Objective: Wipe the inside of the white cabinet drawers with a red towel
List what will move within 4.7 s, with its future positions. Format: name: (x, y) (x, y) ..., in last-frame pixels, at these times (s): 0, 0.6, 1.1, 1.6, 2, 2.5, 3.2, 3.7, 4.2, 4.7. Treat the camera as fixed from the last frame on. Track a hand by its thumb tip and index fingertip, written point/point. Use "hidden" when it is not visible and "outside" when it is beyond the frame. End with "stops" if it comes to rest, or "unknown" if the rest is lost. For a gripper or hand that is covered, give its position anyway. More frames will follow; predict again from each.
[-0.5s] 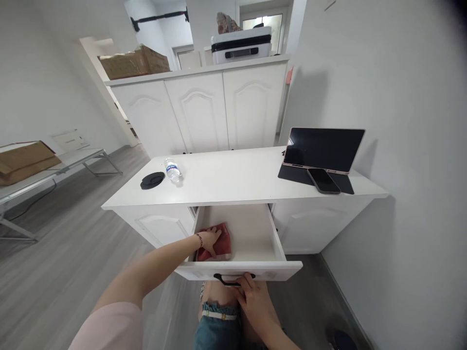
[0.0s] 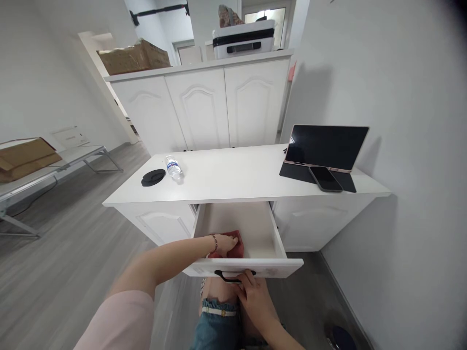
red towel with lettering: (230, 246) (262, 247) (231, 223) (165, 254) (187, 235) (203, 237) (243, 237) (266, 240) (270, 253) (263, 251)
white drawer with black handle: (239, 246) (239, 246) (236, 241) (235, 235) stops
left hand: (226, 260)/(238, 244) (259, 257)/(267, 247) (227, 215)/(234, 208) (150, 257)/(153, 257) (193, 249)/(190, 237) (211, 249)/(214, 245) (251, 251)/(254, 246) (272, 255)/(276, 251) (274, 265)/(280, 262) (263, 265)/(268, 261)
right hand: (241, 284)/(235, 282) (241, 285)/(234, 280) (238, 274)/(235, 273) (234, 262)/(233, 260) (241, 258)/(237, 252) (288, 247)/(283, 235) (295, 232)/(285, 230) (300, 229)/(286, 229) (283, 233)/(281, 232) (278, 233)/(278, 230)

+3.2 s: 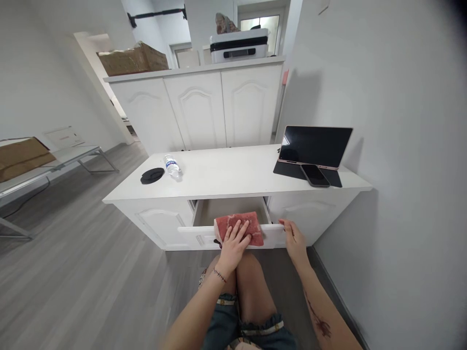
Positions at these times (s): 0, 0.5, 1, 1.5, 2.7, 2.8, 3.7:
red towel with lettering: (239, 229) (260, 232) (265, 245) (258, 243) (196, 236) (199, 236) (241, 225)
left hand: (246, 242)/(250, 238) (266, 245)/(270, 241) (268, 255)/(274, 252) (258, 256)/(262, 253) (192, 245)/(205, 238) (197, 245)/(207, 238) (244, 238)/(249, 236)
right hand: (286, 222)/(278, 222) (291, 219)/(278, 221) (276, 223)/(274, 224) (271, 223)/(272, 222) (270, 220)/(271, 219) stops

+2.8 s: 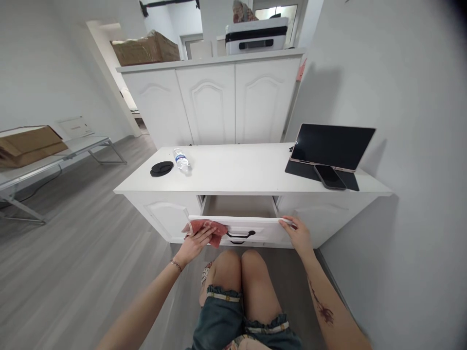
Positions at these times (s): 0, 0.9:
red towel with lettering: (207, 231) (250, 223)
left hand: (204, 240)/(215, 233) (253, 236)/(258, 235)

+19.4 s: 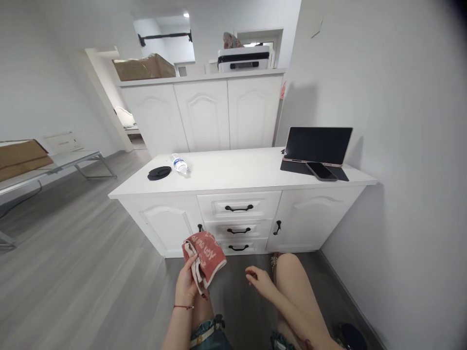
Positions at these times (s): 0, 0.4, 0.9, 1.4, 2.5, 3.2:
red towel with lettering: (204, 259) (203, 260) (199, 261) hidden (173, 256) (234, 220)
white drawer with black handle: (239, 205) (239, 206) (240, 209) (241, 217) (243, 229) (243, 236)
right hand: (249, 275)/(244, 273) (246, 214)/(243, 210) (240, 216)/(240, 213) (240, 231)/(242, 228) (242, 252)/(243, 251) (243, 265)/(244, 265)

